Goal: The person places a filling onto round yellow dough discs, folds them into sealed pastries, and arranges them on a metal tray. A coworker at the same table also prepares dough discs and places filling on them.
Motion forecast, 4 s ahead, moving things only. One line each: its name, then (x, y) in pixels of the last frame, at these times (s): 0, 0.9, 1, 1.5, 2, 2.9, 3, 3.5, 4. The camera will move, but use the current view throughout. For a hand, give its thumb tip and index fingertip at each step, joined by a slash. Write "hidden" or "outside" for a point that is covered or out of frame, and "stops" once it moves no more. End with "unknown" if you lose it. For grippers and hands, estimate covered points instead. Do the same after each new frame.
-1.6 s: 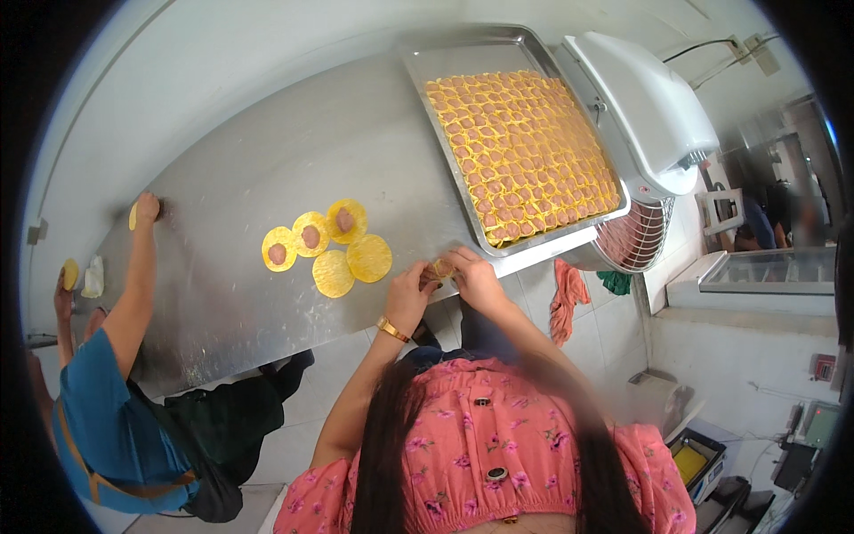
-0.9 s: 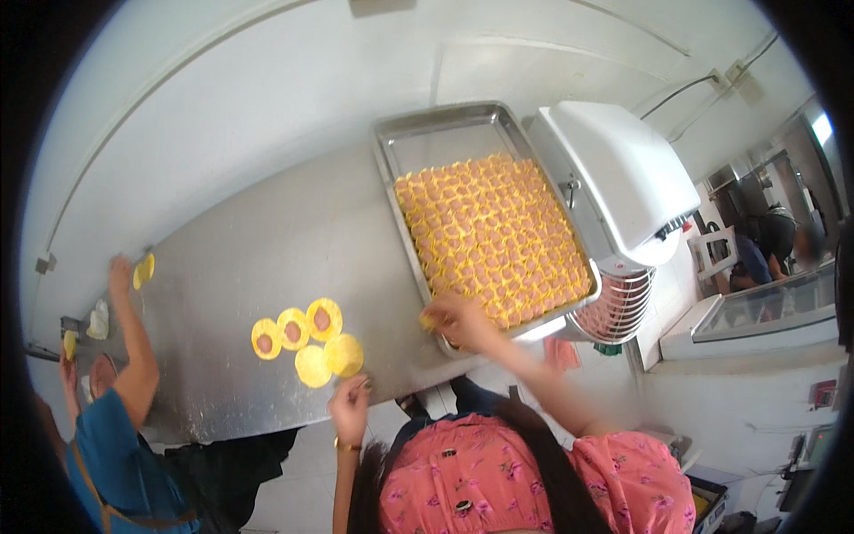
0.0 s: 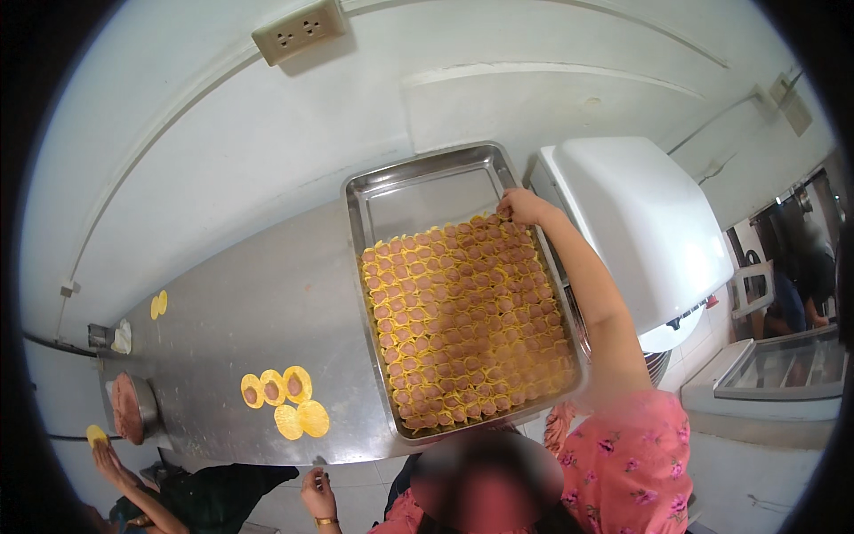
folded yellow dumpling: (504, 214) (511, 205) (508, 201) (437, 249) hidden hidden hidden hidden hidden
yellow dough wrapper with filling: (252, 391) (252, 391) (252, 391) (252, 391) (252, 391) (234, 434) stops
round yellow dough disc: (288, 422) (288, 422) (288, 422) (288, 422) (288, 422) (277, 399) (240, 383) (211, 369) (211, 369)
round yellow dough disc: (314, 418) (314, 418) (314, 418) (314, 418) (315, 417) (349, 397) (351, 397) (307, 380) (219, 366)
small metal spatula: (319, 466) (311, 457) (302, 448) (258, 398) (260, 388) (248, 402) (247, 403) (241, 410) (260, 427)
left hand: (323, 476)/(320, 471) (306, 457)/(299, 452) (302, 449)/(293, 445) (260, 400)/(254, 399) (261, 392)/(260, 392) (274, 398)/(273, 398) (243, 383)/(240, 383) (242, 413)/(238, 408) (261, 430)/(257, 428)
right hand: (515, 218)/(498, 212) (514, 210)/(504, 203) (520, 199)/(502, 190) (465, 259)/(430, 248) (333, 415)/(322, 409) (360, 394)/(360, 387) (362, 394)/(362, 387) (308, 384)/(300, 365) (273, 368)/(272, 357)

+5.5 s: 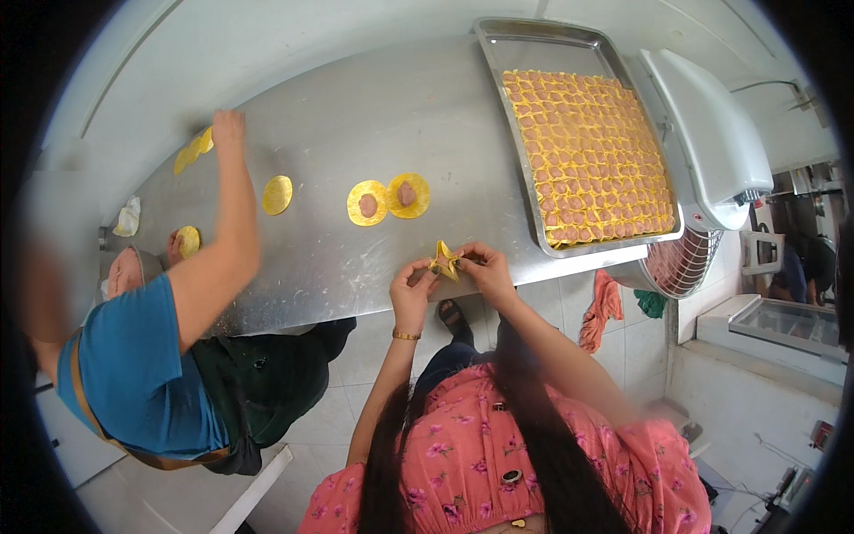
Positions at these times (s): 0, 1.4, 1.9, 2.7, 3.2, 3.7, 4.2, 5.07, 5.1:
yellow dough wrapper with filling: (444, 260) (472, 259) (469, 265) (473, 268) (479, 264) (477, 262) stops
left hand: (432, 269)/(431, 262) (462, 273)/(458, 255) (465, 277)/(458, 265) (465, 279)/(462, 265) (472, 276)/(468, 261) (477, 275)/(469, 263) (478, 267)/(470, 256) (472, 263)/(468, 250) (472, 263)/(468, 250)
right hand: (459, 265)/(455, 253) (485, 262)/(474, 250) (484, 269)/(470, 255) (489, 268)/(476, 253) (490, 273)/(479, 254) (490, 271)/(480, 249) (493, 263)/(484, 242) stops

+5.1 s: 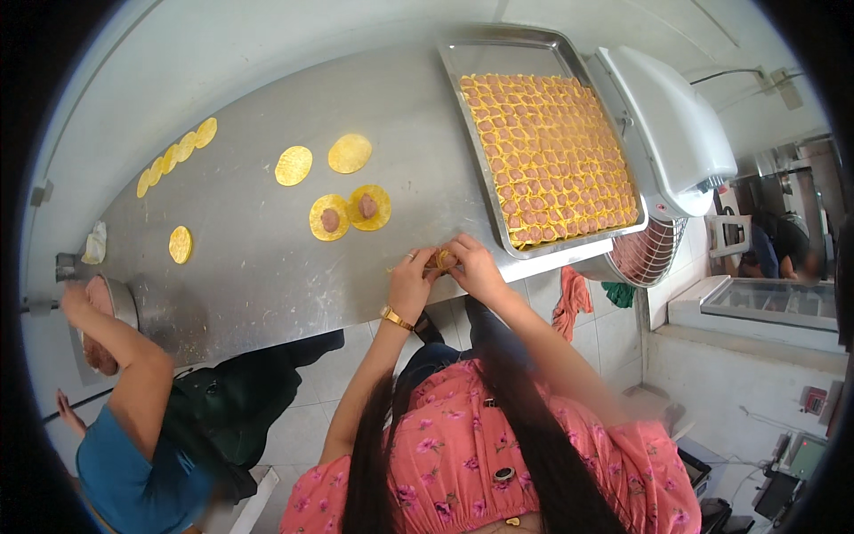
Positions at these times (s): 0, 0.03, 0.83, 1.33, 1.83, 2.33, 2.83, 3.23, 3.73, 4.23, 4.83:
yellow dough wrapper with filling: (443, 259) (443, 259) (438, 255) (438, 251) (441, 251) (448, 239) (587, 54) (564, 78) (562, 82) (566, 85) hidden
small metal spatula: hidden hidden hidden hidden hidden (412, 269) (375, 315) (392, 330) (405, 306) (403, 312) (389, 315)
left hand: (438, 266)/(433, 254) (438, 266)/(433, 254) (430, 262)/(429, 248) (430, 260)/(427, 245) (432, 262)/(429, 252) (418, 269)/(418, 259) (380, 319)/(379, 312) (405, 341)/(398, 330) (423, 326)/(413, 306) (422, 328)/(411, 309) (401, 328)/(393, 316)
right hand: (453, 266)/(444, 245) (453, 266)/(443, 245) (448, 256)/(438, 243) (452, 255)/(441, 240) (451, 256)/(441, 239) (455, 241)/(448, 229) (587, 63)/(582, 49) (570, 80)/(561, 76) (570, 87)/(562, 81) (574, 87)/(563, 84) (565, 85)/(557, 83)

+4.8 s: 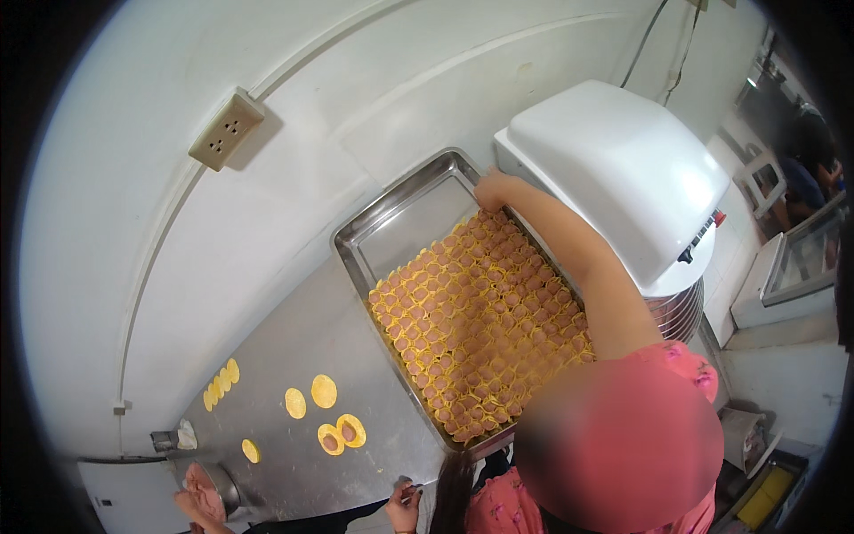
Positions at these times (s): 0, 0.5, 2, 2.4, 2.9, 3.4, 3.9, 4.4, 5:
yellow dough wrapper with filling: (330, 439) (330, 439) (330, 439) (330, 439) (330, 439) (330, 439) (332, 436) (329, 444) (379, 458)
small metal spatula: (404, 486) (400, 487) (400, 493) (397, 493) (349, 473) (332, 456) (330, 444) hidden hidden
left hand: (416, 494)/(408, 486) (410, 493)/(404, 487) (409, 499)/(402, 494) (408, 499)/(401, 494) (353, 475)/(341, 472) (335, 454)/(326, 451) (333, 444)/(328, 442) (325, 447)/(326, 440) (372, 463)/(374, 453)
right hand: (492, 205)/(487, 203) (491, 201)/(477, 200) (468, 221)/(449, 224) (453, 226)/(434, 229) (445, 312)/(424, 294) (405, 454)/(388, 454) (403, 457)/(388, 457) (409, 455)/(396, 454) (398, 447)/(396, 446)

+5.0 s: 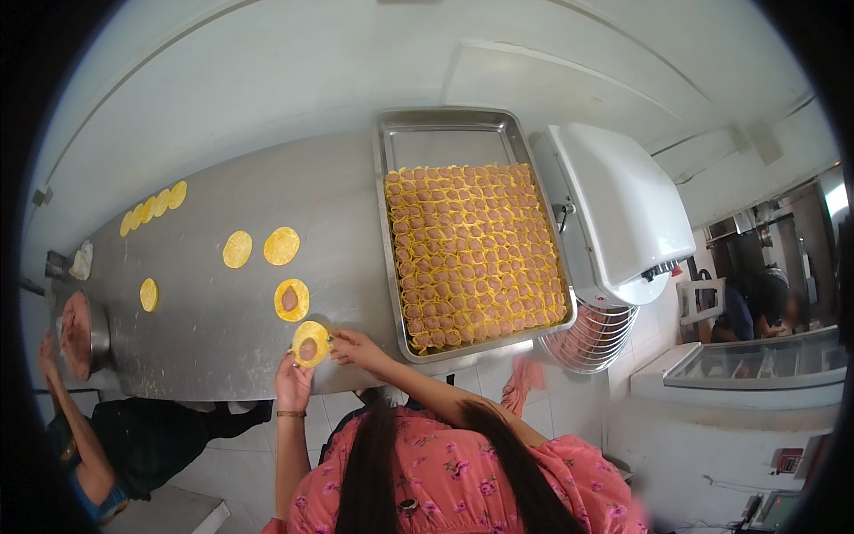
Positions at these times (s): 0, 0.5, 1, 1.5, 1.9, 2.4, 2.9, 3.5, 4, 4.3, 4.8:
yellow dough wrapper with filling: (311, 343) (332, 343) stops
left hand: (289, 354)/(294, 343) (311, 351)/(315, 338) (310, 350)/(316, 341) (304, 346)/(306, 333) (315, 347)/(312, 329) (359, 353)/(358, 343) stops
right hand: (332, 341)/(326, 341) (342, 339)/(336, 339) (342, 341)/(340, 340) (358, 358)/(350, 340) (458, 352)/(448, 342) (529, 280)/(522, 268) (431, 244)/(419, 218) (413, 223)/(408, 199) (446, 196)/(435, 175) (460, 189)/(449, 171) (479, 181)/(466, 165)

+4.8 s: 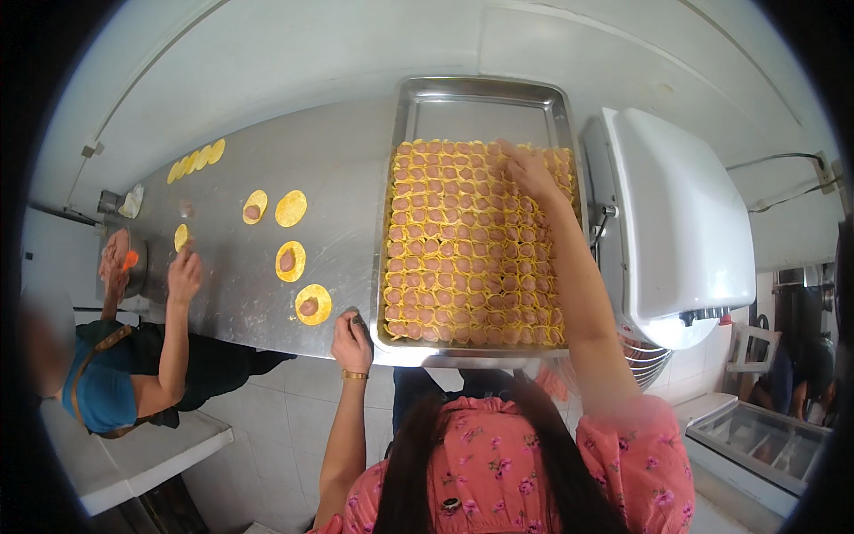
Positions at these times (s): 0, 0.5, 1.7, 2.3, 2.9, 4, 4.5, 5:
right hand: (509, 162)/(498, 142) (533, 160)/(524, 141) (572, 155)/(566, 142) (542, 155)/(535, 147) (538, 151)/(527, 144) (498, 153)/(490, 145) (498, 152)/(485, 141) (488, 147)/(471, 138)

